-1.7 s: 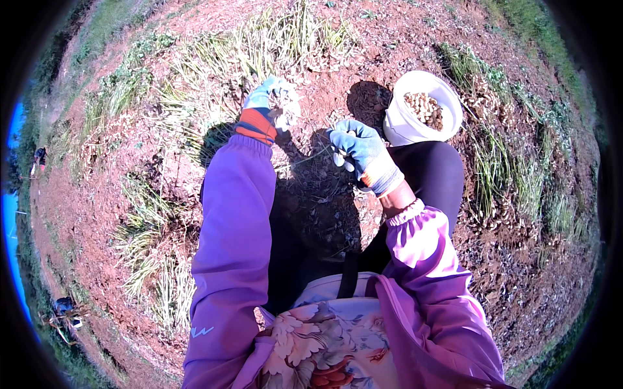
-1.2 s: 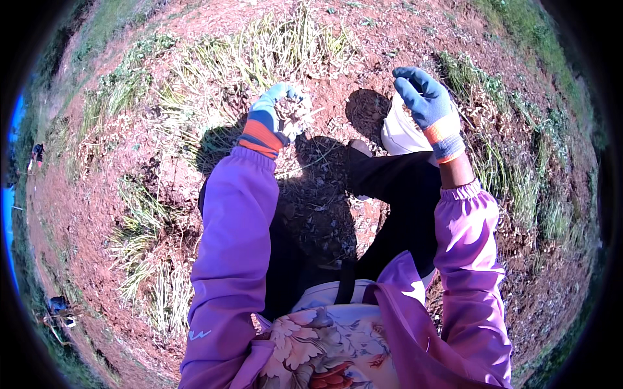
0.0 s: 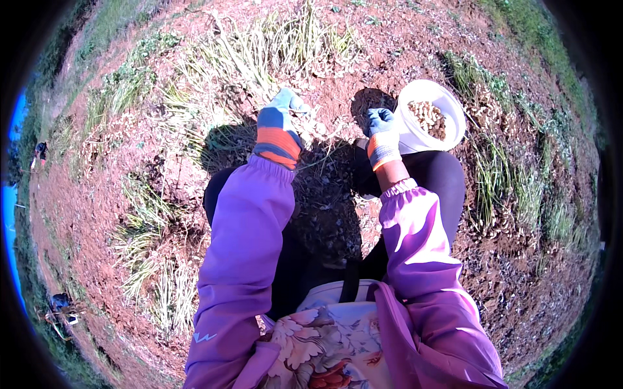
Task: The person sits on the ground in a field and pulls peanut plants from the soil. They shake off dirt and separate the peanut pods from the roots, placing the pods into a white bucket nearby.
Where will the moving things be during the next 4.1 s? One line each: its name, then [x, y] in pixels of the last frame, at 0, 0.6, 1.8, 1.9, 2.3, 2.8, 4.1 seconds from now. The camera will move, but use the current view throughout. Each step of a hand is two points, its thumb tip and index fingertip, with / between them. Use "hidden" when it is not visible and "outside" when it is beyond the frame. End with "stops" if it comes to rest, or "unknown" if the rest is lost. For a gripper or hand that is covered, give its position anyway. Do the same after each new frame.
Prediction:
peanut plant with pale bare stems: [273, 95] [269, 97] [272, 95] [272, 95] [295, 101] [312, 104] [289, 106]
left hand: [290, 92]/[295, 105] [279, 86]/[297, 98] [284, 92]/[299, 106] [287, 93]/[300, 106] [304, 92]/[314, 102] [323, 100]/[332, 111] [289, 95]/[296, 112]
right hand: [364, 109]/[363, 113] [307, 119]/[299, 114] [303, 137]/[299, 124] [307, 142]/[305, 132] [326, 150]/[329, 143] [340, 159]/[339, 161] [339, 164]/[336, 166]

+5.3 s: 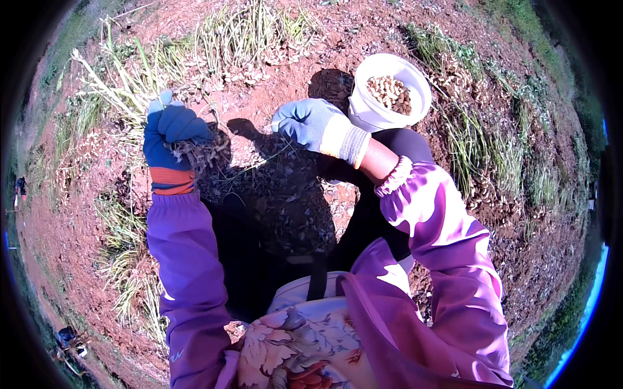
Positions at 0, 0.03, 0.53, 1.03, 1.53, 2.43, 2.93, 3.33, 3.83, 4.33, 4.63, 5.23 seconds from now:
peanut plant with pale bare stems: [156, 119] [146, 121] [77, 235] hidden hidden hidden hidden hidden hidden hidden hidden hidden
leafy peanut plant with pods: [183, 141] [183, 141] [183, 141] [183, 141] [183, 141] [199, 133] [191, 105] [179, 90] [204, 85] [213, 87] [211, 95] [213, 97]
left hand: [155, 101]/[159, 120] [147, 102]/[153, 117] [80, 226]/[85, 227] [109, 230]/[104, 230] [204, 152]/[206, 154] [212, 145]/[209, 143] [180, 119]/[189, 112] [162, 105]/[178, 98] [195, 108]/[219, 98] [196, 106]/[209, 104] [226, 118]/[223, 104] [223, 110]/[228, 103]
right hand: [296, 114]/[294, 117] [307, 106]/[305, 109] [405, 63]/[404, 61] [415, 74]/[414, 74] [419, 79]/[417, 78] [408, 78]/[406, 75] [399, 70]/[397, 69] [251, 67]/[250, 51] [218, 74]/[230, 59] [231, 65]/[242, 54] [223, 79]/[228, 64] [214, 82]/[222, 68]

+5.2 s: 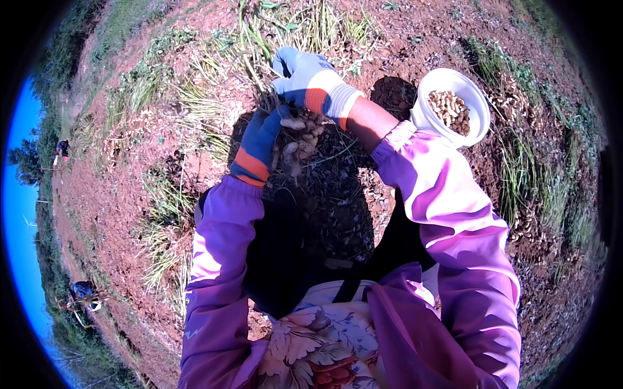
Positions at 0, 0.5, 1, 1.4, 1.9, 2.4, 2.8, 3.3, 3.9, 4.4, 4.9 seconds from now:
leafy peanut plant with pods: [274, 99] [254, 105] [260, 104] [249, 102] [246, 108] [265, 107] [264, 107] [261, 105] [248, 105] [258, 104] [261, 106]
left hand: [284, 113]/[288, 105] [231, 108]/[254, 109] [240, 113]/[253, 105] [217, 121]/[242, 107] [218, 121]/[242, 112] [244, 114]/[252, 110] [243, 113]/[254, 108] [231, 109]/[243, 106] [221, 103]/[240, 113] [236, 107]/[252, 104] [234, 108]/[253, 104]
right hand: [275, 84]/[284, 71] [306, 64]/[305, 59] [296, 111]/[290, 84] [291, 109]/[288, 99] [290, 104]/[285, 104] [301, 98]/[307, 107] [305, 93]/[306, 100] [301, 101]/[298, 112] [300, 105]/[295, 95] [280, 125]/[288, 105] [288, 111]/[295, 106]

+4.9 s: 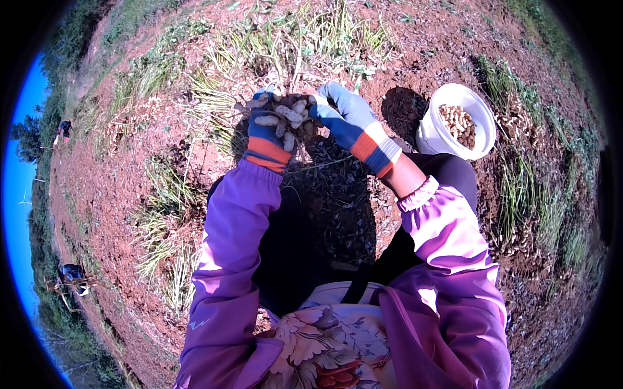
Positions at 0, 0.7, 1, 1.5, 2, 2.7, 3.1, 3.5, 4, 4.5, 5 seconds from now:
leafy peanut plant with pods: [284, 100] [284, 98] [266, 96] [271, 95] [280, 88] [299, 73] [300, 72] [308, 71] [307, 68] [308, 73] [308, 73]
left hand: [258, 98]/[278, 97] [259, 90]/[273, 105] [236, 95]/[255, 105] [257, 92]/[262, 101] [259, 85]/[275, 97] [291, 73]/[305, 74] [301, 79]/[307, 75] [299, 78]/[311, 77] [292, 71]/[311, 70] [284, 76]/[310, 73] [304, 79]/[316, 70]
right hand: [315, 107]/[320, 103] [322, 124]/[330, 135] [371, 99]/[371, 104] [477, 80]/[475, 83] [342, 113]/[340, 74] [339, 98]/[328, 71] [341, 86]/[333, 71] [342, 75]/[334, 70] [341, 70]/[334, 73] [344, 67]/[338, 68] [349, 65]/[342, 67]

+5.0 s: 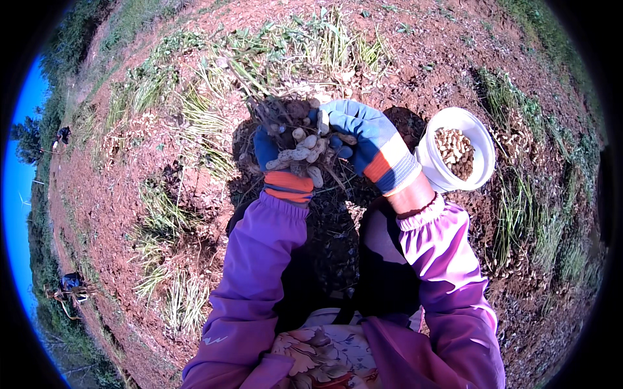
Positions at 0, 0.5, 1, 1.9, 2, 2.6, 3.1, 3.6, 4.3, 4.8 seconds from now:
leafy peanut plant with pods: [289, 119] [291, 122] [290, 124] [281, 123] [279, 121] [287, 125] [290, 127] [273, 123] [278, 125] [280, 126]
left hand: [285, 126]/[298, 115] [272, 126]/[303, 129] [278, 129]/[310, 120] [271, 117]/[292, 114] [266, 120]/[283, 118] [268, 123]/[295, 122] [264, 127]/[303, 111] [247, 122]/[296, 109] [255, 115]/[285, 112] [272, 116]/[300, 115]
right hand: [333, 114]/[325, 115] [332, 119]/[325, 123] [349, 124]/[327, 122] [382, 106]/[372, 95] [398, 97]/[388, 89] [327, 149]/[317, 127] [347, 141]/[350, 130] [458, 105]/[471, 91] [309, 153]/[306, 129] [310, 153]/[315, 134]

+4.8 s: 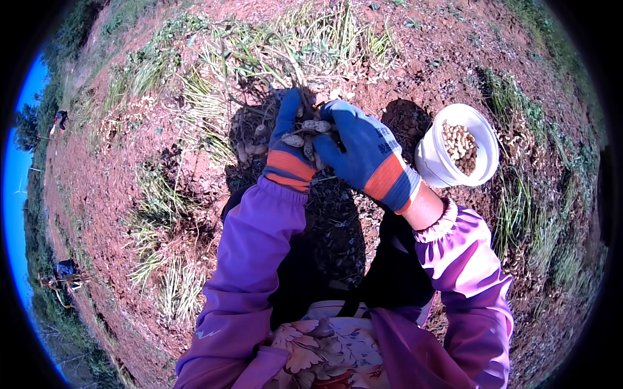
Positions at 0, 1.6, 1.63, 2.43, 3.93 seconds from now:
leafy peanut plant with pods: [295, 107] [304, 104] [304, 105] [282, 109] [279, 116]
left hand: [287, 97]/[317, 96] [313, 109]/[331, 106] [314, 108]/[331, 105] [275, 100]/[302, 104] [245, 109]/[301, 91]
right hand: [326, 136]/[332, 118] [339, 99]/[346, 108] [340, 98]/[347, 107] [478, 114]/[491, 109] [466, 113]/[476, 99]

